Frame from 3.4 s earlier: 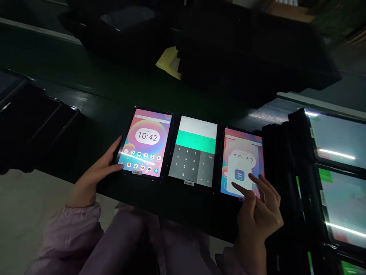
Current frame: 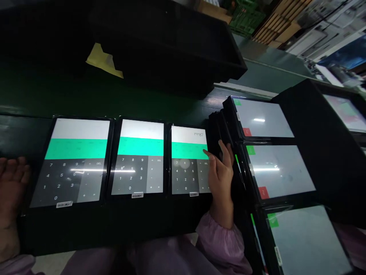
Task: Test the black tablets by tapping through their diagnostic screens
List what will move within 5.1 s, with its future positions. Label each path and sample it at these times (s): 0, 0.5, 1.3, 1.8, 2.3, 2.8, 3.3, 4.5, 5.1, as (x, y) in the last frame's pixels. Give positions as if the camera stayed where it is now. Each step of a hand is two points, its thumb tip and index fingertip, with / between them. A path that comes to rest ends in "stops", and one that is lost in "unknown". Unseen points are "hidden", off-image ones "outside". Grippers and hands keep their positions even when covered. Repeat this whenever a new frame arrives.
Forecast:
right hand: (213, 157)/(203, 150) (213, 157)/(203, 151) (161, 163)/(154, 156) (161, 158)/(155, 152) (143, 171)/(136, 168) (158, 159)/(152, 155) (159, 157)/(155, 153) (109, 169)/(106, 164) (79, 193)/(72, 185)

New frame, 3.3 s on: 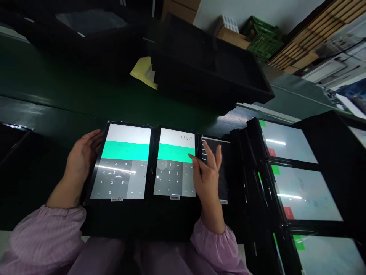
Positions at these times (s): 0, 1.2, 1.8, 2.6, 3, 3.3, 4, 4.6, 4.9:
left hand: (91, 135)/(100, 132) (111, 148)/(114, 136) (114, 165)/(112, 135) (112, 155)/(113, 132) (100, 142)/(102, 132) (106, 139)/(107, 129) (111, 136)/(114, 127) stops
right hand: (193, 160)/(186, 156) (151, 164)/(145, 159) (127, 180)/(119, 173) (152, 162)/(147, 158) (169, 159)/(166, 151) (177, 155)/(177, 147) (226, 158)/(217, 152) (235, 159)/(225, 152) (235, 162)/(216, 159)

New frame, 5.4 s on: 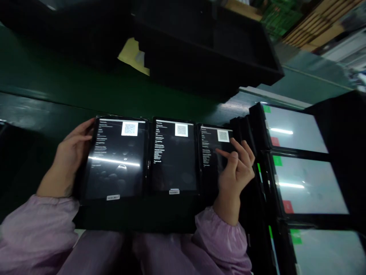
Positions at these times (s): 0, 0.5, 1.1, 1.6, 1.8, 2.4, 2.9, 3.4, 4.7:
left hand: (93, 135)/(94, 119) (94, 135)/(94, 118) (93, 140)/(96, 122) (104, 142)/(99, 121) (94, 130)/(99, 118) (101, 128)/(103, 113) (97, 125)/(101, 110) (98, 130)/(103, 115) (102, 134)/(100, 114)
right hand: (234, 152)/(216, 147) (226, 152)/(213, 149) (166, 170)/(160, 167) (181, 162)/(172, 159) (174, 156)/(170, 147) (212, 139)/(204, 134) (214, 140)/(207, 136) (182, 148)/(176, 142) (213, 141)/(208, 135)

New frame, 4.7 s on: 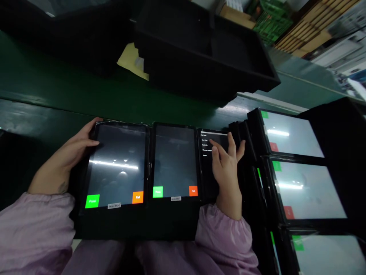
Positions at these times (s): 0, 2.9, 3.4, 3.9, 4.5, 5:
black tablet with peeling screen film: hidden hidden hidden hidden (7, 210) (122, 217)
black tablet with blue mountain wallpaper: hidden hidden outside outside (125, 180) (197, 159)

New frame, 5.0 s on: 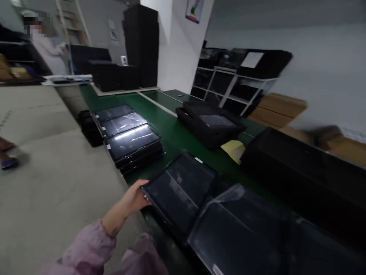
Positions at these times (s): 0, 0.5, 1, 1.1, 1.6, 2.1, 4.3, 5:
black tablet with red-purple wallpaper: (180, 191) (197, 197) (195, 192) (195, 191) (198, 192) (195, 191) (192, 178) (185, 177)
black tablet with peeling screen film: (240, 233) (262, 247) (255, 232) stops
black tablet with blue mountain wallpaper: (326, 252) outside outside stops
left hand: (150, 181)/(150, 188) (183, 189)/(182, 178) (226, 192)/(226, 171) (226, 191)/(227, 171) (227, 187)/(221, 168) (170, 203)/(165, 196) (175, 187)/(170, 176) (164, 177)/(162, 170)

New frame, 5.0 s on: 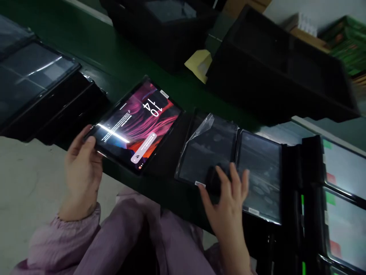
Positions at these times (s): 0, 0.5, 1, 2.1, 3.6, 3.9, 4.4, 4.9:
black tablet with red-purple wallpaper: (136, 125) (137, 118) (139, 108) (153, 132) hidden (154, 131) stops
black tablet with blue mountain wallpaper: (259, 176) (259, 176) (259, 176) (255, 171) (246, 170) (251, 169) (259, 170) (259, 170)
right hand: (201, 185)/(213, 167) (226, 142)/(232, 136) (224, 128)/(229, 122) (267, 139)/(275, 132) (274, 185)/(273, 178) (281, 185)/(275, 176) (221, 170)/(215, 157) (305, 202)/(303, 188)

